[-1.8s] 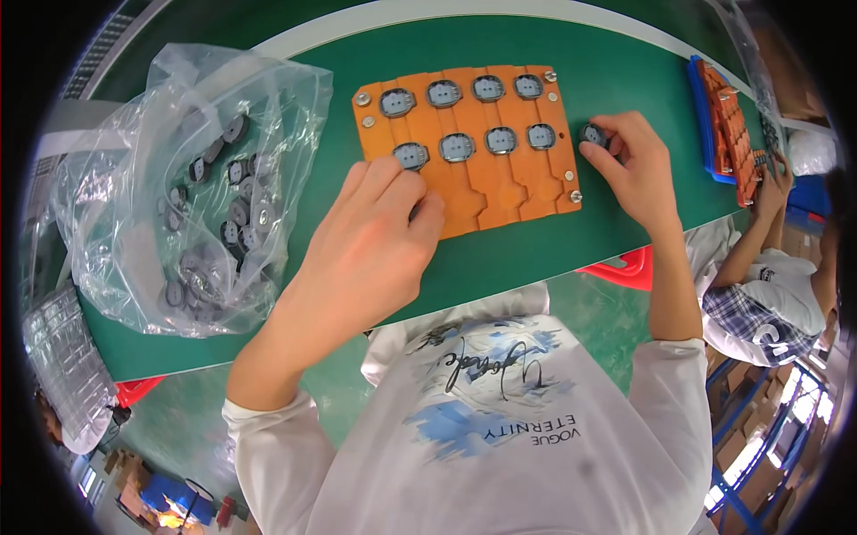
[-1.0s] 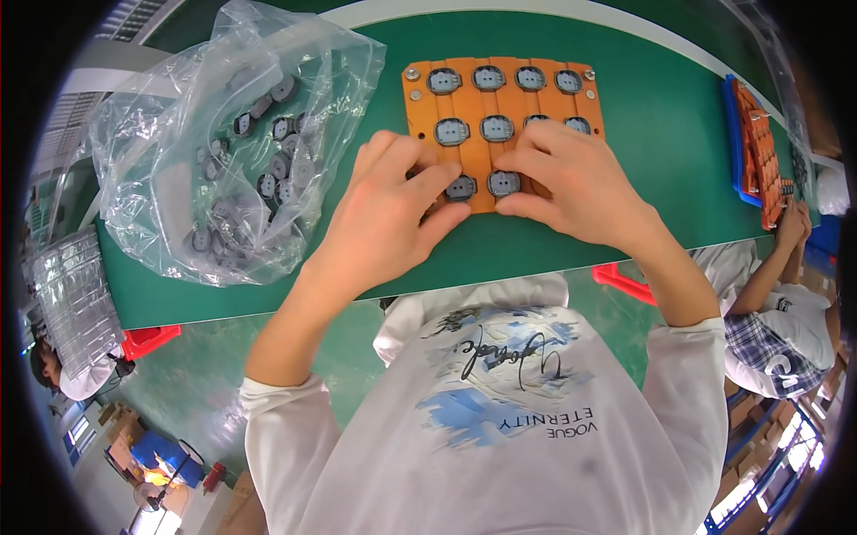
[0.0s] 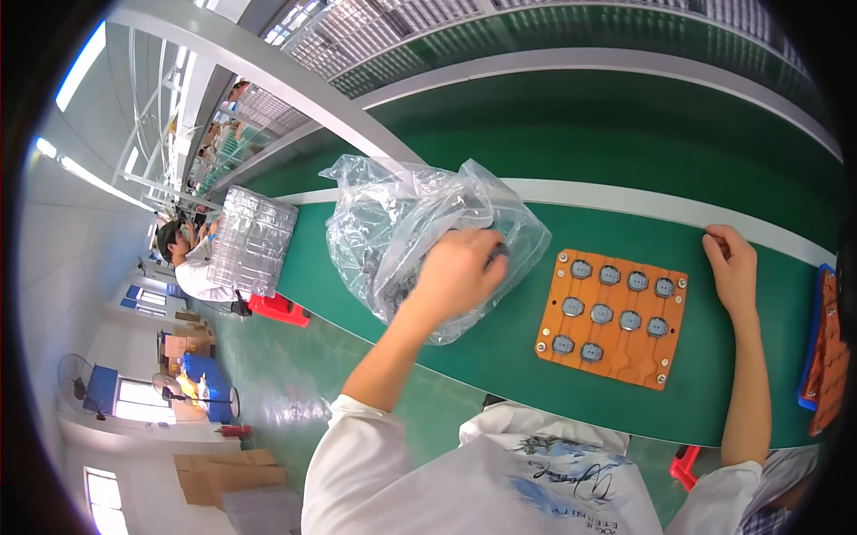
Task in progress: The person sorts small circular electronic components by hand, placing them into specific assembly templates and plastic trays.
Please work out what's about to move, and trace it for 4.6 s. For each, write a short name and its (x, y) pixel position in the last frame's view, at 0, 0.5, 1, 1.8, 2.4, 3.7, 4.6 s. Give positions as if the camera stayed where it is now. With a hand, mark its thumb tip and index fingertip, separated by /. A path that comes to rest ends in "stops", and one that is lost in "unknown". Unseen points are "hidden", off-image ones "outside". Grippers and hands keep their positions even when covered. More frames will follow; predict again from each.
round gray component: (498, 251) (620, 350) stops
round gray component: hidden hidden hidden hidden (573, 304) (628, 350) (605, 155)
left hand: (507, 265)/(504, 244) (605, 360)/(622, 346) (604, 371)/(626, 353) (479, 245)/(476, 219) (578, 317)/(586, 275) (628, 366)/(650, 355) (612, 411)/(652, 349)

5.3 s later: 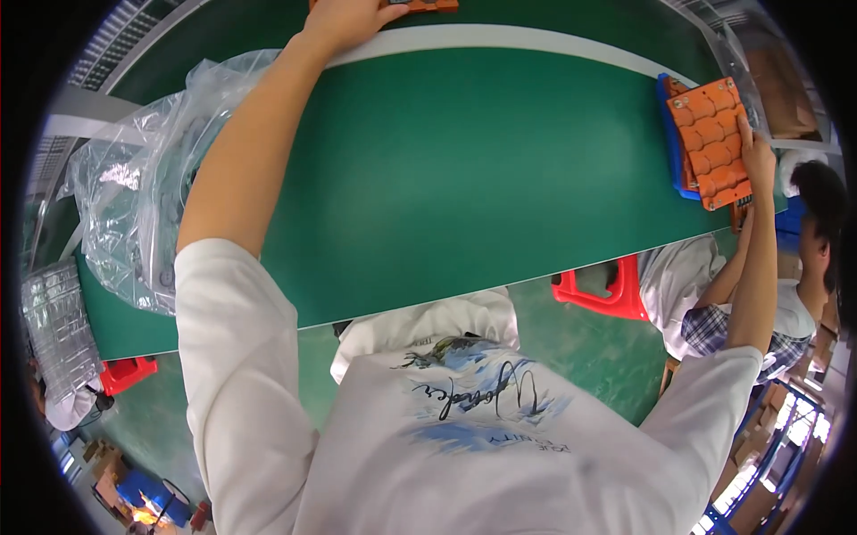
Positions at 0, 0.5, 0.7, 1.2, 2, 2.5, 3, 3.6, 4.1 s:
orange assembly template: (388, 3) (206, 54) stops
orange assembly template: (714, 143) (521, 108) (426, 157) (422, 158) (493, 197) (407, 197) (368, 132) (436, 167) (428, 166)
left hand: (413, 10)/outside (239, 204)/(235, 197) (207, 175)/(182, 164) (269, 179)/(242, 143) (190, 170)/(169, 162) (192, 174)/(176, 137) (213, 161)/(200, 141) (254, 172)/(236, 148) (248, 179)/(236, 169)
right hand: (746, 123)/(752, 139) (508, 46)/(552, 54) (405, 93)/(449, 84) (470, 114)/(468, 81) (549, 234)/(574, 189) (429, 292)/(419, 223) (385, 228)/(361, 146) (476, 238)/(475, 171) (450, 238)/(460, 163)

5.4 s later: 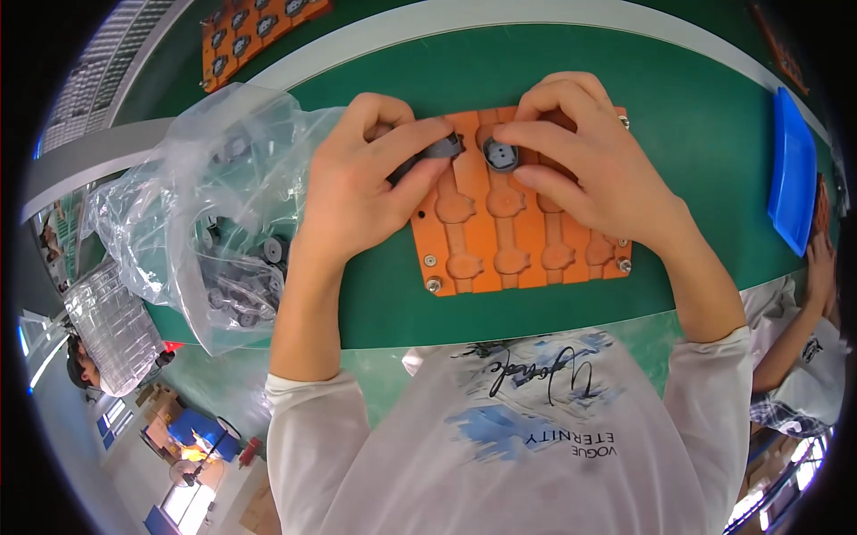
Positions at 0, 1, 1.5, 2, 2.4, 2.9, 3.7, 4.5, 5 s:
round gray component: (443, 147) (393, 149) (406, 146) (419, 144) (428, 142) (446, 146) hidden hidden hidden
round gray component: (501, 155) (482, 127) (521, 131) (523, 137) (497, 141) (500, 139) (503, 131) hidden hidden
left hand: (444, 165)/(444, 126) (422, 155)/(423, 126) (447, 169)/(425, 164) (469, 179)/(465, 142) (423, 160)/(430, 116) (429, 167)/(441, 128) (441, 161)/(436, 149) (602, 95)/(564, 33) (521, 163)/(525, 113)
right hand: (525, 180)/(512, 134) (508, 145)/(501, 103) (536, 142)/(524, 108) (534, 148)/(516, 109) (509, 154)/(500, 119) (514, 151)/(508, 121) (506, 150)/(494, 118) (604, 167)/(597, 130) (599, 159)/(595, 124)

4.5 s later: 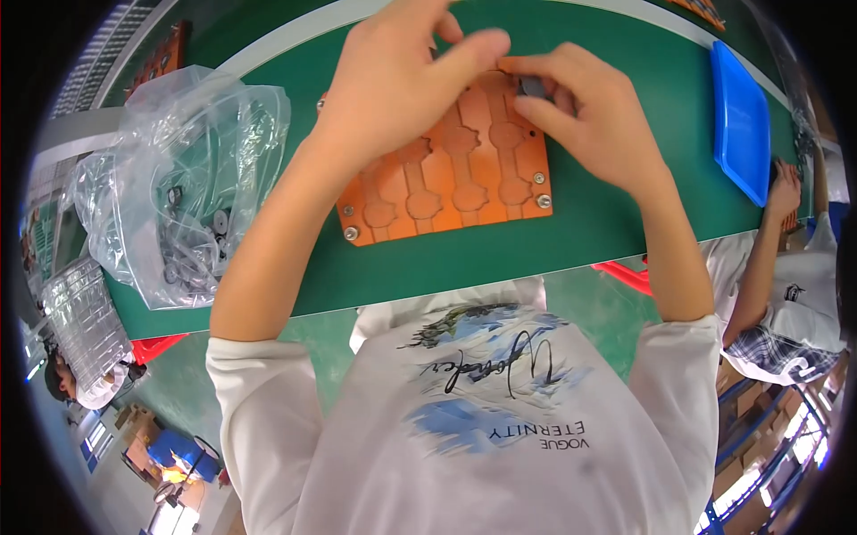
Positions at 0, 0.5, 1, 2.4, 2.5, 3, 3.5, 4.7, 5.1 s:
round gray component: hidden (432, 88) hidden (451, 88) (454, 87) (464, 85) (446, 82) (456, 82) (456, 82)
round gray component: (532, 87) (518, 97) (524, 93) (494, 78) (495, 78) (499, 78) (488, 76) (503, 77) (503, 77)
round gray component: hidden hidden (412, 149) (412, 149) (412, 149) (412, 149) (412, 149) (531, 122) (517, 132)
left hand: (505, 39)/outside (440, 114)/(441, 69) (459, 100)/(463, 83) (444, 98)/(459, 69) (445, 96)/(466, 68) (465, 100)/(462, 78) (458, 90)/(468, 70) (304, 156)/(300, 140) (210, 161)/(204, 157)
right hand: (521, 109)/(511, 77) (520, 107)/(513, 76) (524, 108)/(506, 81) (508, 94)/(499, 68) (511, 93)/(505, 63) (502, 100)/(504, 60) (511, 93)/(492, 53) (546, 132)/(528, 100) (539, 144)/(523, 115)

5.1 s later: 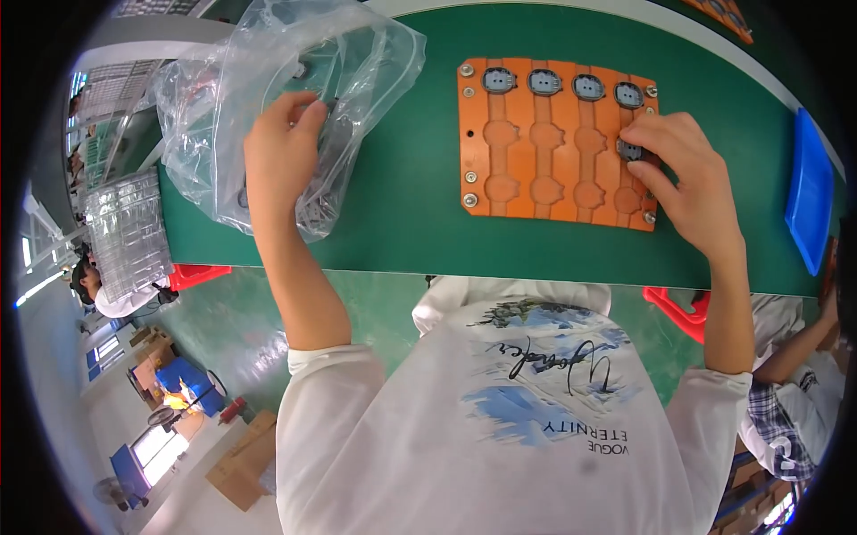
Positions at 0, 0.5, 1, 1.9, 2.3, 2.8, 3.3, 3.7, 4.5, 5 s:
round gray component: (631, 150) (629, 152) (604, 145) (616, 146) (616, 147) (627, 150) (619, 146) (638, 148) stops
round gray component: hidden (474, 113) (587, 143) (592, 144) stops
left hand: (318, 101)/(308, 96) (470, 116)/(463, 94) (570, 155)/(588, 128) (570, 156)/(591, 133) (529, 141)/(533, 109) (315, 69)/(290, 52) (304, 75)/(291, 68) (284, 117)/(263, 128) (289, 85)/(277, 83) (299, 112)/(297, 99)
right hand: (644, 166)/(637, 136) (636, 160)/(629, 138) (606, 157)/(608, 129) (624, 165)/(628, 139) (622, 167)/(623, 143) (633, 160)/(633, 133) (638, 146)/(637, 128) (365, 207)/(346, 200) (320, 171)/(312, 161) (318, 107)/(328, 105)

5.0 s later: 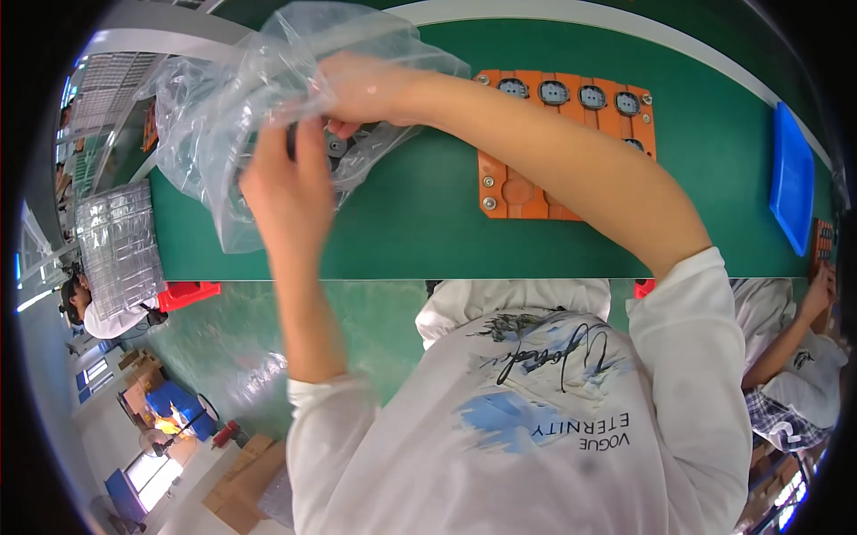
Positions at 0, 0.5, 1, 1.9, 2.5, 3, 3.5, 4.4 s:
round gray component: (292, 139) (455, 171) (457, 139) (472, 129) (423, 82) (482, 117) (508, 138) (508, 138)
round gray component: hidden (617, 103) (629, 165) (685, 197) (606, 248) (657, 255) (551, 138) (550, 140)
round gray component: hidden hidden (449, 158) (443, 132) hidden hidden (463, 168) (519, 193)
left hand: (304, 124)/(300, 111) (469, 166)/(465, 143) (484, 137)/(469, 104) (472, 135)/(467, 107) (421, 89)/(416, 63) (473, 128)/(471, 100) (499, 171)/(494, 123) (506, 203)/(524, 179)
right hand: (318, 120)/(326, 119) (616, 125)/(595, 83) (628, 183)/(624, 147) (675, 197)/(694, 182) (593, 257)/(619, 238) (641, 265)/(668, 241) (563, 150)/(546, 123) (563, 153)/(552, 125)

